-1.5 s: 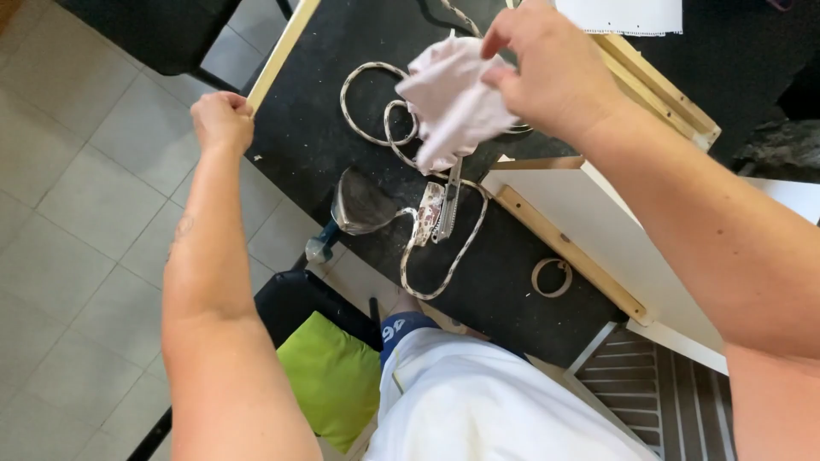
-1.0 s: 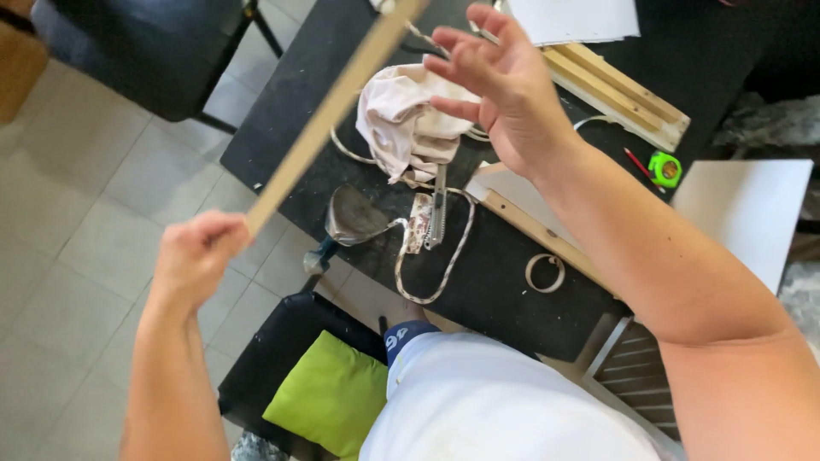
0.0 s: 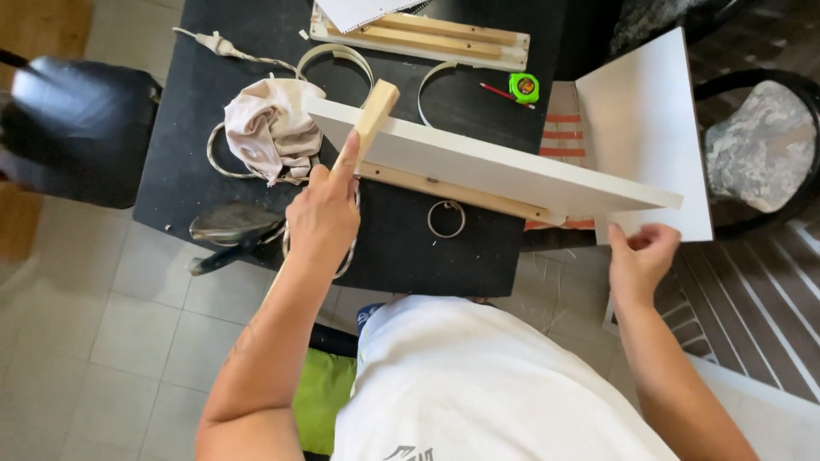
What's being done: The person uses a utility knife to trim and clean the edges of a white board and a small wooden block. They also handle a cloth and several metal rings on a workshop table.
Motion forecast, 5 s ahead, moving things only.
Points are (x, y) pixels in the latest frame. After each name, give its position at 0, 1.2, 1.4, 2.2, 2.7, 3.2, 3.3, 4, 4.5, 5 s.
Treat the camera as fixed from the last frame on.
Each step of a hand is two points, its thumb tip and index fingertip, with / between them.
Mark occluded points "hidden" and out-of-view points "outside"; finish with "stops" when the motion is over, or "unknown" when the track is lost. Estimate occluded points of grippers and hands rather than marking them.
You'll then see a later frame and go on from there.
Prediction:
long wooden stick: (355, 147) (537, 204) (607, 212) (623, 224) (622, 212) (604, 218) (605, 203) (554, 186) (465, 167) (365, 145)
left hand: (350, 183)/(352, 132) (506, 238)/(548, 196) (568, 248)/(624, 207) (577, 250)/(645, 215) (584, 245)/(643, 201) (558, 249)/(613, 213) (561, 235)/(627, 194) (524, 222)/(567, 179) (471, 212)/(460, 190) (366, 187)/(370, 138)
right hand: (614, 229)/(648, 230) (619, 203)/(625, 201) (599, 208)/(609, 190) (608, 202)/(612, 188) (601, 205)/(607, 190) (602, 200)/(610, 195) (599, 202)/(605, 198) (610, 202)/(615, 199) (601, 206)/(614, 198) (603, 200)/(623, 195)

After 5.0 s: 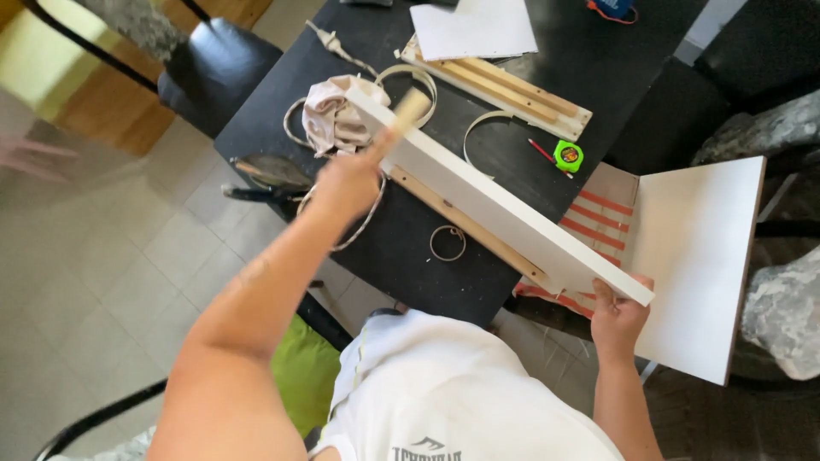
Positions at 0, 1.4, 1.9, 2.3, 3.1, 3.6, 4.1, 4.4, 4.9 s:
long wooden stick: (388, 136) (348, 91) (344, 98) (363, 104) (476, 189) (569, 267) (589, 290) (602, 282) (616, 298)
left hand: (376, 171)/(394, 132) (338, 130)/(349, 81) (336, 136)/(347, 89) (347, 147)/(365, 97) (457, 227)/(454, 212) (528, 279)/(588, 259) (536, 299)/(611, 291) (545, 294)/(625, 283) (556, 305)/(641, 299)
right hand: (593, 278)/(615, 282) (606, 282)/(631, 280) (606, 279)/(632, 279) (603, 284)/(628, 283) (586, 282)/(606, 285) (576, 271)/(595, 271) (575, 284)/(589, 273) (574, 279)/(591, 265) (581, 278)/(602, 262)

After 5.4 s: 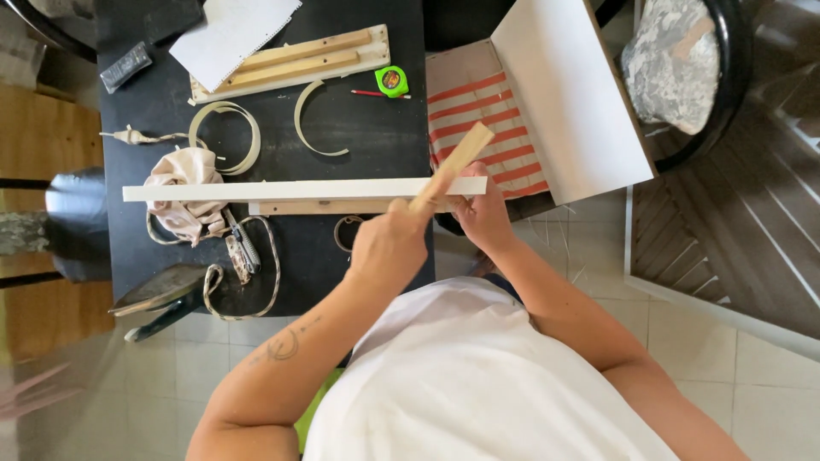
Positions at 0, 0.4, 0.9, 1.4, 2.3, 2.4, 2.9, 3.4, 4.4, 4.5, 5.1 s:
long wooden stick: (438, 182) (436, 195) (278, 193) (96, 207) (99, 205) (91, 204) (101, 209) (89, 209) (106, 292) (116, 272) (141, 277)
left hand: (409, 227)/(447, 169) (409, 239)/(445, 187) (299, 233)/(302, 189) (150, 249)/(121, 186) (153, 241)/(136, 181) (148, 240)/(124, 180) (149, 236)/(128, 180) (143, 238)/(118, 183) (146, 297)/(142, 303) (156, 280)/(145, 285) (142, 285)/(143, 287)
right hand: (446, 189)/(456, 175) (443, 194)/(458, 176) (454, 193)/(470, 179) (464, 190)/(486, 174) (465, 185)/(488, 166) (467, 186)/(490, 169) (468, 184)/(488, 167) (471, 175)/(486, 160) (408, 242)/(413, 240) (359, 248)/(363, 243) (241, 243)/(257, 229)

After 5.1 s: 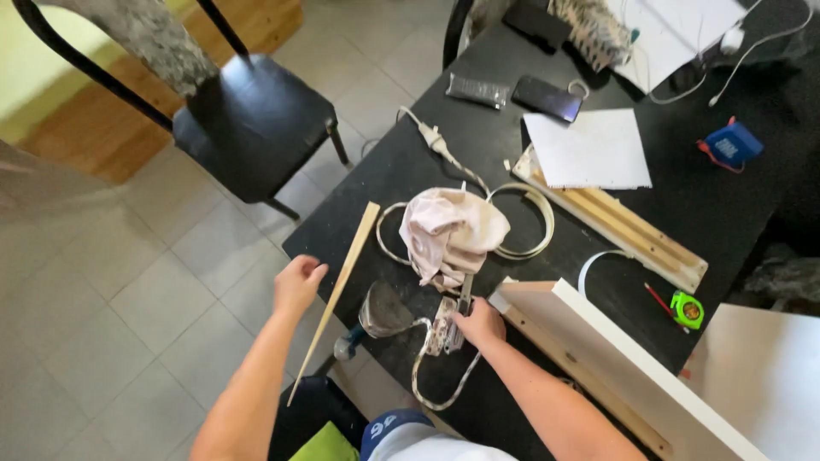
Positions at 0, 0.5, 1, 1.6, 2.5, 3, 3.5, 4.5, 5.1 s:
utility knife: (460, 314) (505, 357) (647, 446) outside outside outside outside outside outside
left hand: (325, 267)/(316, 264) (381, 325)/(385, 328) outside/(629, 436) outside outside outside outside outside outside
right hand: (452, 314)/(470, 311) (502, 359)/(516, 355) outside/(627, 455) outside outside outside outside outside outside

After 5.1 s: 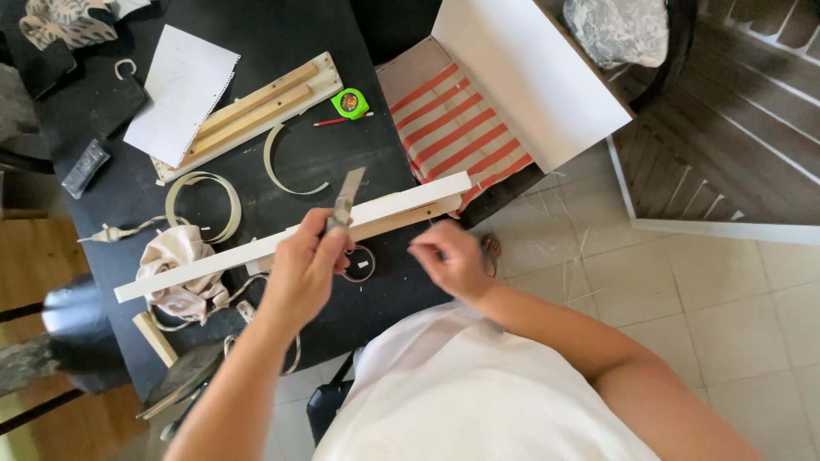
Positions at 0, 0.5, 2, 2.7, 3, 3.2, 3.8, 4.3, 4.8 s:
utility knife: (340, 215) (445, 164) (468, 172) (469, 187) (468, 191) (474, 186) (452, 212) (440, 216) (470, 172)
left hand: (337, 230)/(350, 225) (447, 156)/(418, 174) (443, 168)/(435, 196) (449, 182)/(436, 211) (456, 190)/(437, 217) (472, 184)/(441, 201) (460, 221)/(437, 239) (447, 229)/(423, 249) (450, 171)/(434, 202)
right hand: (408, 247)/(411, 245) (469, 193)/(486, 164) (453, 191)/(449, 164) (456, 195)/(454, 173) (461, 195)/(455, 174) (503, 211)/(490, 176) (469, 228)/(457, 225) (478, 217)/(470, 218) (468, 201)/(477, 186)

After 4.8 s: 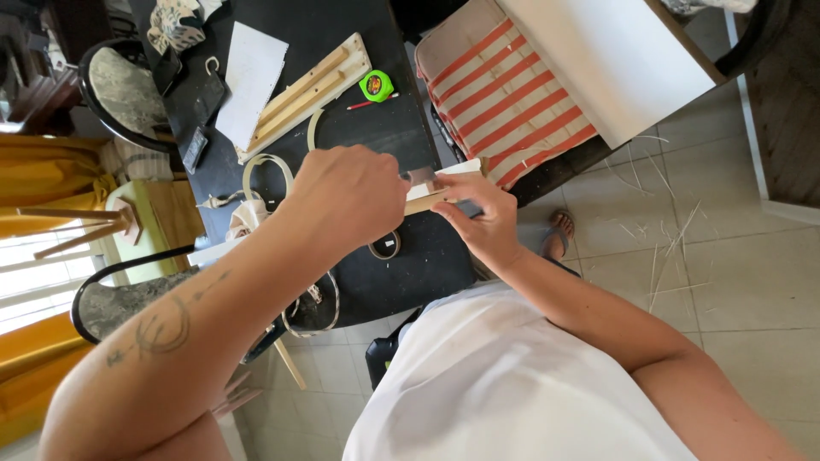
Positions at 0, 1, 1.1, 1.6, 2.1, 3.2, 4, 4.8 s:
utility knife: (411, 179) (431, 186) (432, 186) (429, 192) (427, 196) (393, 196) (394, 189) (396, 188)
left hand: (388, 180)/(372, 210) (399, 177)/(389, 201) (400, 180)/(388, 203) (401, 191)/(389, 214) (400, 197)/(389, 222) (394, 210)/(400, 195) (401, 194)/(389, 193) (400, 198)/(388, 191)
right hand: (426, 204)/(437, 188) (423, 192)/(424, 167) (424, 192)/(422, 168) (425, 193)/(421, 179) (426, 194)/(423, 181) (437, 200)/(439, 185) (427, 199)/(432, 186) (427, 198)/(432, 187)

